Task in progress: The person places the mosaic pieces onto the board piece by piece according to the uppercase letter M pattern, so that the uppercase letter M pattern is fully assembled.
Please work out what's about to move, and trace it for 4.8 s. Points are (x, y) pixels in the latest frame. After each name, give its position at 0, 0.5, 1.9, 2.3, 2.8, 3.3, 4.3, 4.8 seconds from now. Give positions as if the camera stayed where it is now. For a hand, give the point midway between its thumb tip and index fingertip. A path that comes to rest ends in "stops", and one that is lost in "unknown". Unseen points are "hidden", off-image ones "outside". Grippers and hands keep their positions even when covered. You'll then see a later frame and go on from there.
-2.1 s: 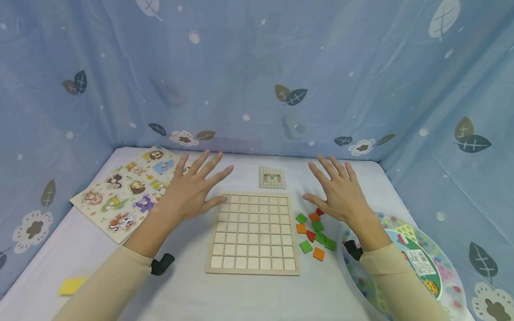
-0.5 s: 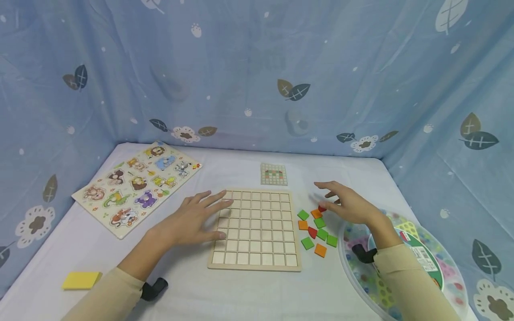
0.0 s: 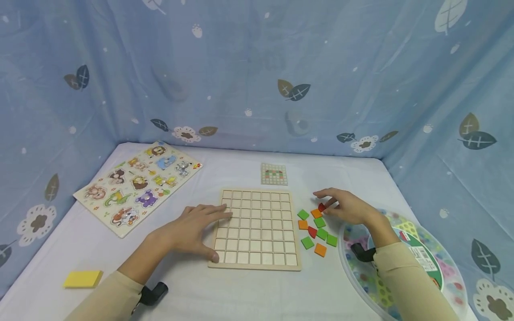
red quarter-circle mosaic tile: (322, 208) (323, 208) (297, 197) (280, 195) (264, 195) (251, 200) (235, 208) (234, 209)
left hand: (227, 237) (224, 243) stops
right hand: (322, 204) (324, 209) (299, 201) (282, 199) (266, 198) (252, 202) (235, 209) (233, 211)

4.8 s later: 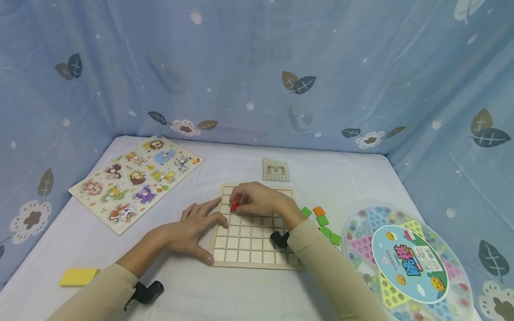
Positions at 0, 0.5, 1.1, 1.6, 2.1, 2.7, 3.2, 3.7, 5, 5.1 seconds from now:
green square mosaic tile: (306, 212) (306, 212) (306, 212) (306, 212) (306, 212) (306, 212) (306, 212) (306, 212) (305, 200) (303, 198)
right hand: (234, 209) (235, 210) (237, 207) (246, 207) (265, 207) (290, 208) (302, 204) (307, 206) (306, 201) (305, 199)

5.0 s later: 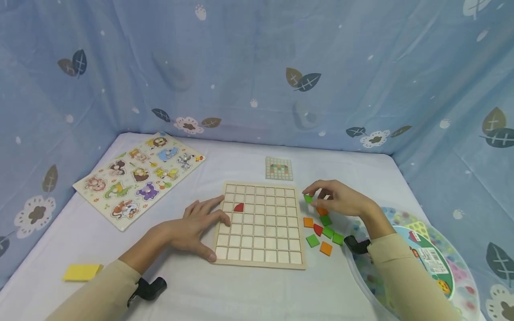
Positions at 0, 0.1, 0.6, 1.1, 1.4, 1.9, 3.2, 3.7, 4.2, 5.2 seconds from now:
green square mosaic tile: (308, 199) (306, 197) (291, 194) (276, 194) (267, 196) (255, 199) (249, 207) stops
right hand: (309, 200) (309, 198) (294, 197) (279, 197) (269, 198) (256, 200) (247, 209) (249, 208) (264, 206) (298, 210)

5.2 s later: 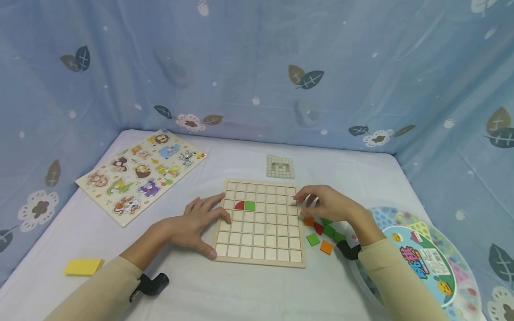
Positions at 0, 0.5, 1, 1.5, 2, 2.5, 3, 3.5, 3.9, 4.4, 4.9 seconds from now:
orange square mosaic tile: (308, 220) (308, 220) (309, 219) (308, 212) (306, 201) (299, 194) (289, 191) (275, 191) (268, 191) (263, 196) (260, 203)
right hand: (299, 208) (306, 218) (310, 221) (308, 213) (307, 203) (303, 197) (291, 193) (278, 194) (270, 194) (264, 199) (259, 205)

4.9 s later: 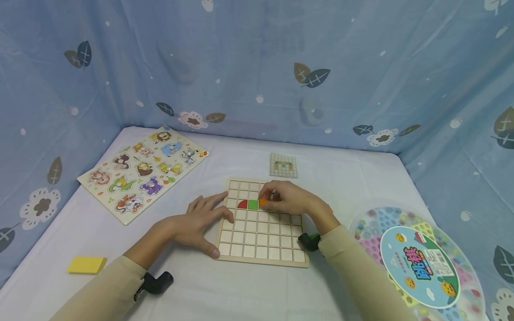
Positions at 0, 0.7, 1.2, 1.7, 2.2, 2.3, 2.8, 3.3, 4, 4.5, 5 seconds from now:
green square mosaic tile: (330, 220) (330, 220) (330, 220) (330, 220) (330, 220) (330, 220) (330, 220) (330, 220) (331, 220) (328, 213) (322, 199)
right hand: (262, 205) (262, 207) (268, 201) (286, 202) (305, 203) (308, 204) (323, 209) (332, 217) (331, 221) (329, 216) (324, 201)

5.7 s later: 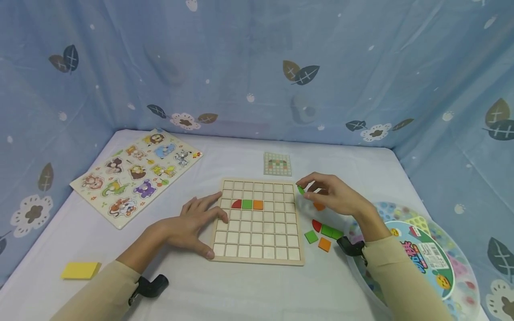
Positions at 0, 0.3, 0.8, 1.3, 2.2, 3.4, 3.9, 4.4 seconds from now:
green square mosaic tile: (301, 190) (294, 188) (281, 192) (273, 196) (268, 204) stops
right hand: (304, 192) (296, 190) (282, 194) (274, 198) (267, 206) (267, 206) (276, 206) (291, 208)

